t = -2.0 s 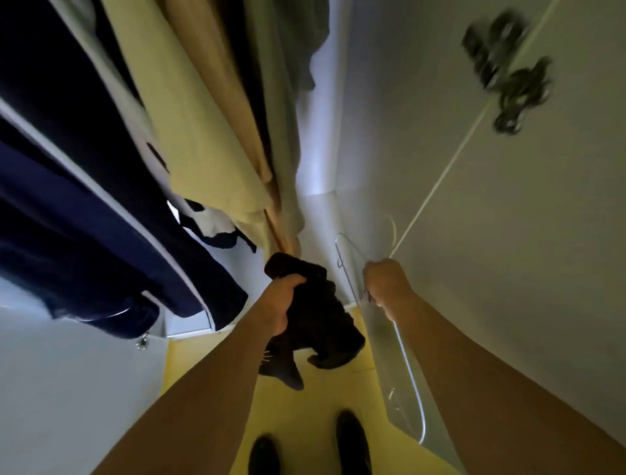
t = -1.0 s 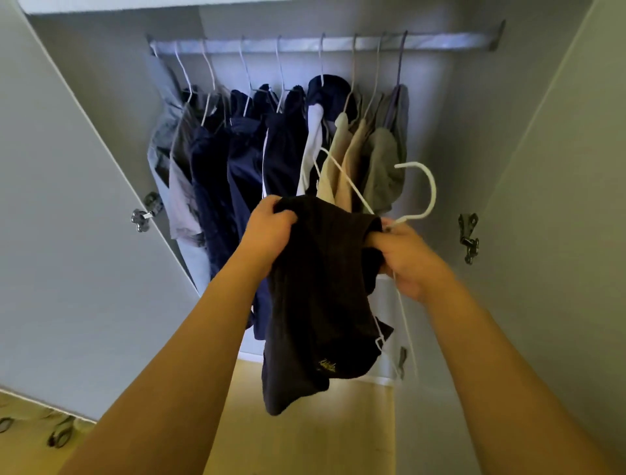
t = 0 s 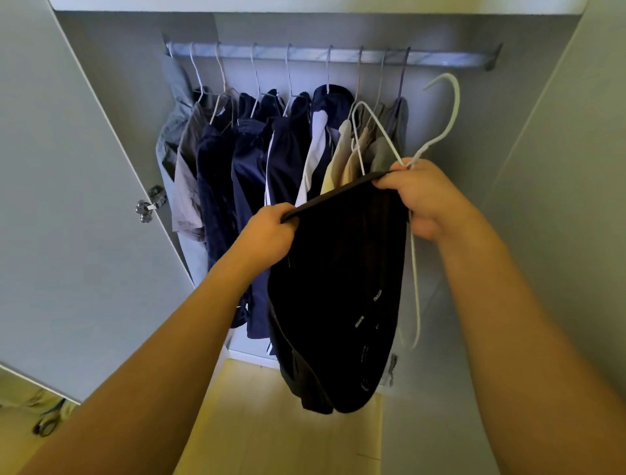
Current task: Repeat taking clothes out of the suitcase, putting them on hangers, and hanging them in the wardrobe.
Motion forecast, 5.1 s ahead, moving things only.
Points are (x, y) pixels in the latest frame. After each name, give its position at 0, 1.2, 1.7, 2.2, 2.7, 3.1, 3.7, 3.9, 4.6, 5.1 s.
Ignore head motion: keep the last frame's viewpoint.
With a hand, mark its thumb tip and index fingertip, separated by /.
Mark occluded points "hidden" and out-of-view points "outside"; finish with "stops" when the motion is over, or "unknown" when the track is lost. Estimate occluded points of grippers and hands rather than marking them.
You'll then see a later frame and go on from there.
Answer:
black garment with yellow print: (337, 294) (342, 284) (299, 294) (305, 286) (337, 296) (300, 260) (287, 271) (329, 271) (362, 257) (299, 253)
white wire hanger: (401, 196) (422, 228) (443, 226) (400, 190) (405, 172) (378, 182) (361, 153) (388, 146) (424, 142) (402, 149)
left hand: (296, 216)/(304, 225) (324, 246)/(328, 253) (312, 189)/(320, 198) (309, 182)/(328, 191) (298, 218)/(296, 222) (336, 159)/(317, 168) (288, 176)/(288, 170) (260, 197)/(266, 197) (301, 185)/(310, 193) (293, 139)/(306, 121)
right hand: (371, 182)/(379, 182) (402, 170)/(397, 163) (417, 180)/(423, 188) (344, 230)/(354, 211) (407, 178)/(408, 187) (316, 208)/(340, 181) (354, 186)/(352, 179) (379, 174)/(380, 167) (410, 167)/(414, 164) (401, 152)/(396, 163)

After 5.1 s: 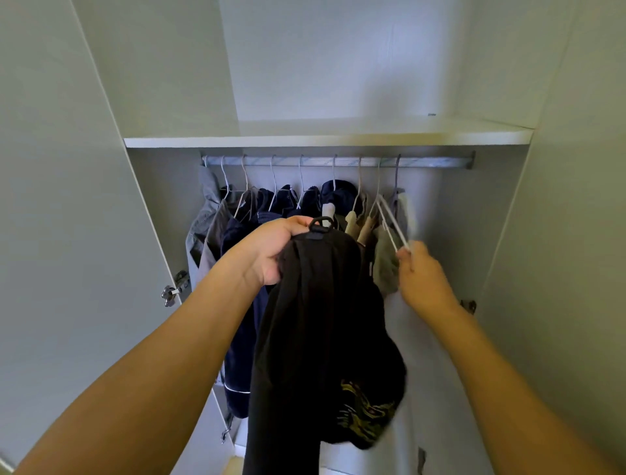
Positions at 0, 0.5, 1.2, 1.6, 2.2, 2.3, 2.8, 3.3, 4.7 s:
black garment with yellow print: (318, 343) (301, 351) (324, 352) (296, 349) (336, 347) (348, 347) (363, 338) (356, 339) (401, 314)
white wire hanger: (403, 245) (404, 258) (394, 261) (390, 260) (420, 269) (430, 275) (399, 266) (385, 280) (439, 263)
left hand: (311, 241)/(321, 228) (319, 241)/(326, 242) (320, 236)/(313, 240) (327, 237)/(319, 227) (324, 226)/(327, 219) (332, 222)/(330, 219) (353, 217)/(344, 210) (335, 214)/(343, 209) (376, 257)/(385, 260)
right hand: (402, 248)/(399, 257) (386, 269)/(391, 262) (380, 267)/(381, 263) (378, 272)/(377, 260) (396, 261)/(394, 262) (394, 253)/(390, 261) (388, 231)/(380, 231) (373, 251)/(361, 239) (444, 197)/(437, 209)

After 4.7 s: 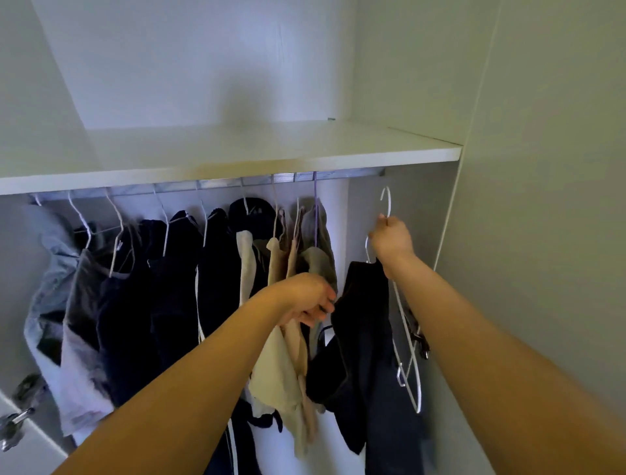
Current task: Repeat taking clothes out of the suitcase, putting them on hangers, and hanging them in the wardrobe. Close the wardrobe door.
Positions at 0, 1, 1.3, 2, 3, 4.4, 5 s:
black garment with yellow print: (367, 357) (357, 281) (357, 285) (368, 279) stops
white wire hanger: (396, 294) (387, 272) (382, 262) (383, 238) stops
white wardrobe door without knob: (20, 446) (20, 446) (20, 446) (20, 446) hidden (42, 321) outside
left hand: (326, 300)/(335, 298) (336, 241)/(344, 243) (334, 236)/(340, 234) (152, 314)/(137, 302) unknown
right hand: (381, 216)/(373, 228) (364, 190)/(364, 193) (364, 193)/(366, 195) (205, 290)/(214, 266) outside (316, 282)/(315, 251) (348, 399)/(326, 343)

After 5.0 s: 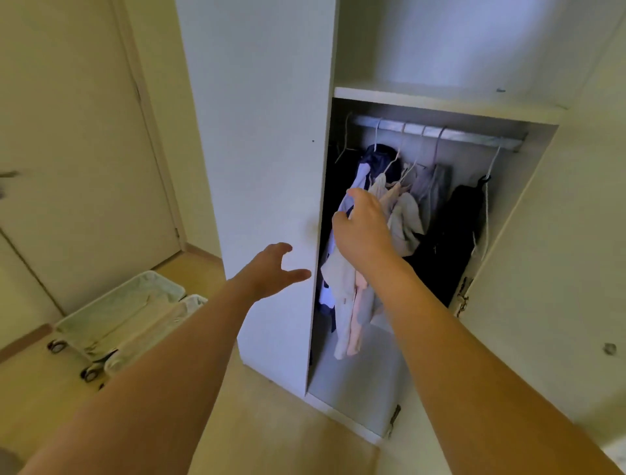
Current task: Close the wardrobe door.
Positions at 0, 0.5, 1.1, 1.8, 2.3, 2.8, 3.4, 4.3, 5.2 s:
white wardrobe door with black knob: (558, 274) (579, 268) (610, 276) (595, 256) outside outside (466, 216) (440, 158) (416, 162)
left hand: (309, 270)/(289, 245) (357, 372)/(331, 305) (424, 449)/(405, 366) (431, 440)/(391, 356) (421, 369)/(377, 302) (437, 347)/(391, 278) (353, 283)/(362, 275) (315, 199)/(313, 189) (298, 197)/(290, 193)
right hand: (341, 207)/(348, 186) (287, 193)/(283, 161) (240, 205)/(237, 178) (314, 212)/(306, 169) (492, 212)/(433, 153) outside (354, 136)/(385, 39) (362, 141)/(369, 102) (323, 158)/(322, 115)

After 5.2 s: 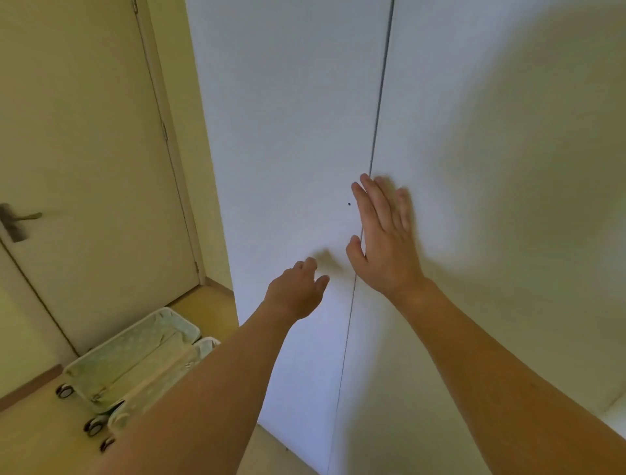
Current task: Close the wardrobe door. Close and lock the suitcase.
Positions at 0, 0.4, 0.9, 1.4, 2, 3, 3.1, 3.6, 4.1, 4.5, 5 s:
white wardrobe door with black knob: (489, 245) (365, 314) hidden hidden hidden hidden hidden hidden hidden hidden hidden
blue hard-shell suitcase: (142, 377) (142, 377) (142, 377) (142, 377) (142, 377) (142, 377) (159, 389) (156, 383) (164, 352) (161, 348) (158, 344)
left hand: (324, 273)/(313, 264) (176, 326)/(168, 315) (76, 353)/(66, 349) (33, 347)/(27, 346) (101, 388)/(99, 387) (183, 455)/(178, 458) (181, 462)/(175, 465) (144, 413)/(145, 415) (112, 356)/(107, 360) (96, 345)/(92, 348) (78, 338)/(68, 334)
right hand: (359, 235)/(359, 184) (222, 302)/(215, 269) (132, 331)/(119, 310) (81, 328)/(74, 314) (135, 375)/(132, 368) (205, 429)/(207, 429) (204, 427)/(206, 428) (179, 377)/(180, 374) (135, 337)/(138, 336) (123, 353)/(125, 334) (108, 337)/(107, 324)

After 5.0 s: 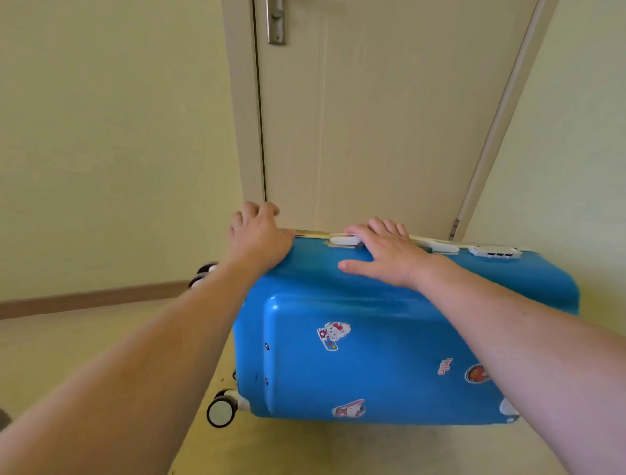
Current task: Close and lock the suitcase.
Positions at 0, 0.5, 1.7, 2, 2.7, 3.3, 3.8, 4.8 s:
blue hard-shell suitcase: (396, 333) (383, 321) (366, 319) (360, 323) (324, 344) (316, 350) stops
left hand: (288, 229)/(274, 213) (249, 271)/(254, 277) (263, 287)/(269, 293) (262, 295)/(266, 302) (262, 374)/(256, 386) (317, 436)/(295, 452) outside outside
right hand: (340, 261)/(344, 231) (328, 230)/(333, 214) (302, 308)/(311, 290) (307, 314)/(311, 299) (381, 397)/(400, 388) (398, 467)/(395, 439) (396, 468)/(390, 460) outside

